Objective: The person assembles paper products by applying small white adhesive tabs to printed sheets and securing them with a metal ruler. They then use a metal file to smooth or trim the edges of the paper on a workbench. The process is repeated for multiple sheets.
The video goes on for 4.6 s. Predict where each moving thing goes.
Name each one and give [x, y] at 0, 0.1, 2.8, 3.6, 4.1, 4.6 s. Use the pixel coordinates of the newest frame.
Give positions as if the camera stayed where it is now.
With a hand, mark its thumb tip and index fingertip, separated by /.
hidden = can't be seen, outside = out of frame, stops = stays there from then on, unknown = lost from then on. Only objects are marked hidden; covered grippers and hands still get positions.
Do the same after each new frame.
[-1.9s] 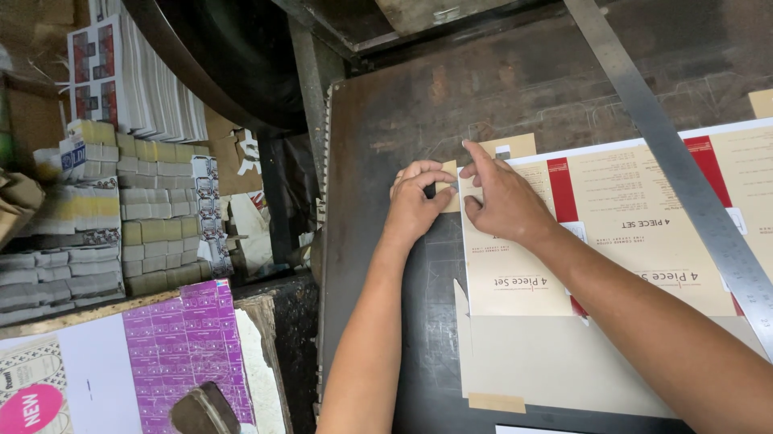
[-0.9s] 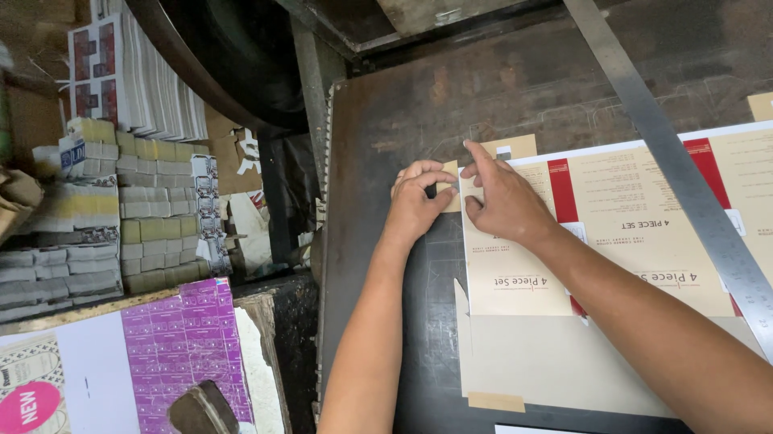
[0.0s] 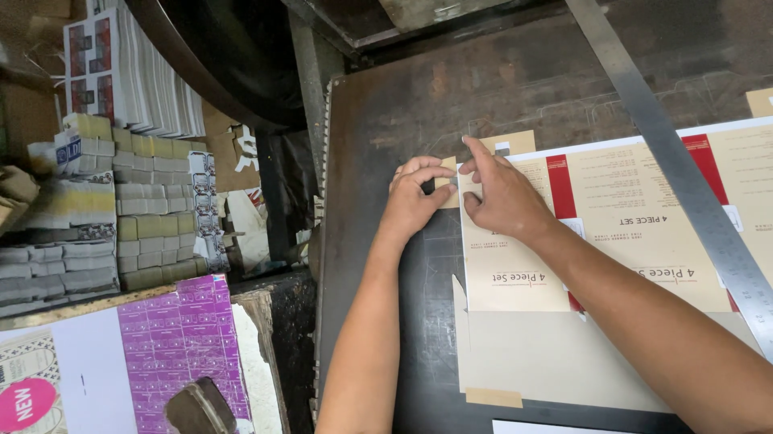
small gray square pad: [453, 181] [481, 199] stops
right hand: [467, 200]/[469, 139] [467, 200]/[469, 139] outside unknown

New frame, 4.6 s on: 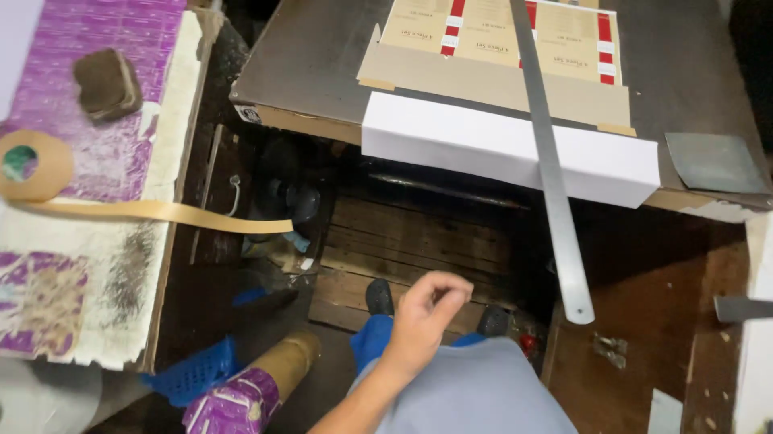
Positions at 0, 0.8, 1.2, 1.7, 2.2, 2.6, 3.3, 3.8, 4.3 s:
small white paper tab: hidden [393, 110] [377, 93] [390, 103] [393, 112] [395, 113] [394, 112] [391, 110] [387, 100]
left hand: [460, 291]/[465, 288] [382, 117]/[394, 118] [369, 105]/[380, 102] [378, 106]/[391, 105] [377, 108]/[389, 107] [380, 109]/[391, 108] [381, 109]/[391, 109] [380, 106]/[397, 110] [377, 108]/[384, 100]
right hand: [727, 233]/[719, 232] [412, 119]/[416, 71] [388, 105]/[395, 53] [428, 112]/[390, 88] [438, 109]/[401, 91] [436, 112]/[402, 98] [430, 111]/[400, 98] [401, 109]/[387, 83] [396, 111]/[397, 72]

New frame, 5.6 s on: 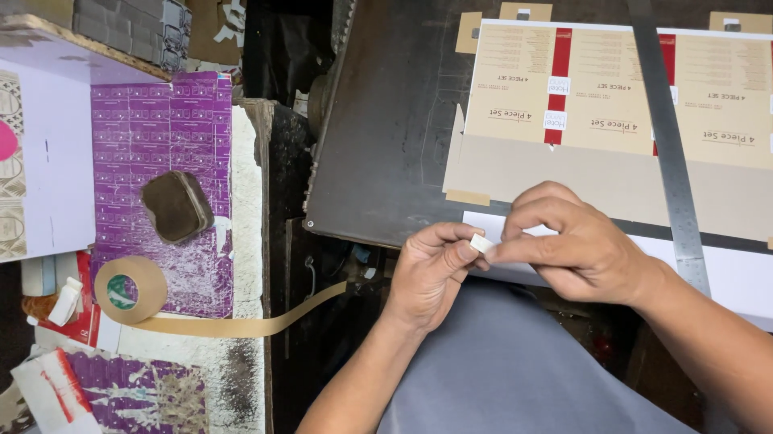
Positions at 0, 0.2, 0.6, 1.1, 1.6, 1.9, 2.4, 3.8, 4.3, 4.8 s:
small white paper tab: [481, 244] [487, 244] [484, 241] [494, 216] [502, 182] [496, 80] [443, 46] stops
left hand: [467, 245]/[476, 236] [471, 246]/[478, 236] [469, 243]/[475, 232] [480, 219]/[488, 210] [487, 187]/[496, 182] [441, 111]/[432, 95] [427, 68]/[425, 49] [437, 71]/[435, 54] stops
right hand: [533, 254]/[496, 256] [543, 256]/[505, 262] [555, 254]/[529, 257] [509, 236]/[526, 206] [515, 193]/[518, 169] [511, 77]/[514, 46] [441, 34]/[431, 13] [439, 40]/[429, 18] stops

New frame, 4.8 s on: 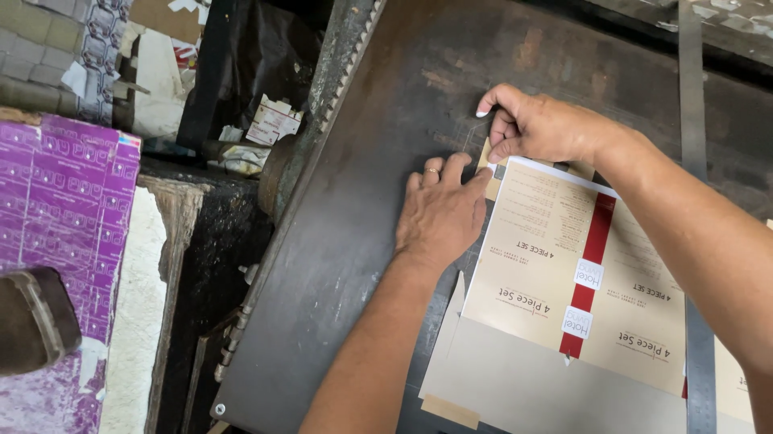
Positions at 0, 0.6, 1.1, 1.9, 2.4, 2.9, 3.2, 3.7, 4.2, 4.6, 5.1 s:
small white paper tab: [492, 168] [499, 162] [497, 153] [498, 160] [502, 163] [503, 164] [500, 163] [506, 168] stops
left hand: [480, 203]/[485, 174] [493, 150]/[493, 138] [500, 152]/[487, 146] [501, 158]/[487, 152] [505, 165]/[490, 155] [505, 170]/[490, 157] [502, 161]/[490, 154] [503, 160]/[494, 146] [500, 161]/[492, 143] [504, 165]/[492, 146] [506, 166]/[493, 147]
right hand: [491, 157]/[484, 114] [530, 173]/[558, 122] [533, 181]/[562, 126] [537, 186]/[565, 134] [537, 188]/[565, 135] [537, 189]/[565, 136] [538, 188]/[567, 135] [536, 189]/[563, 137] stops

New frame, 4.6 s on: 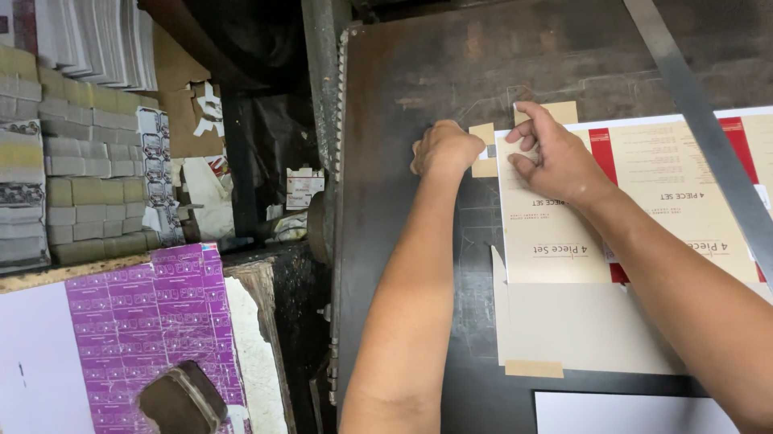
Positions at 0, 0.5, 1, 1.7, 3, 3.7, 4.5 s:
small white paper tab: [484, 153] [480, 151] [479, 147] [476, 151] [469, 149] [468, 155] [448, 152]
left hand: [477, 149]/[462, 136] [479, 149]/[464, 137] [481, 154]/[465, 140] [476, 145]/[464, 140] [475, 154]/[458, 139] [474, 145]/[457, 145] [482, 240]/[473, 226]
right hand: [513, 161]/[518, 106] [510, 158]/[515, 104] [511, 158]/[515, 103] [510, 159]/[513, 106] [510, 158]/[513, 105] [522, 154]/[518, 107] outside

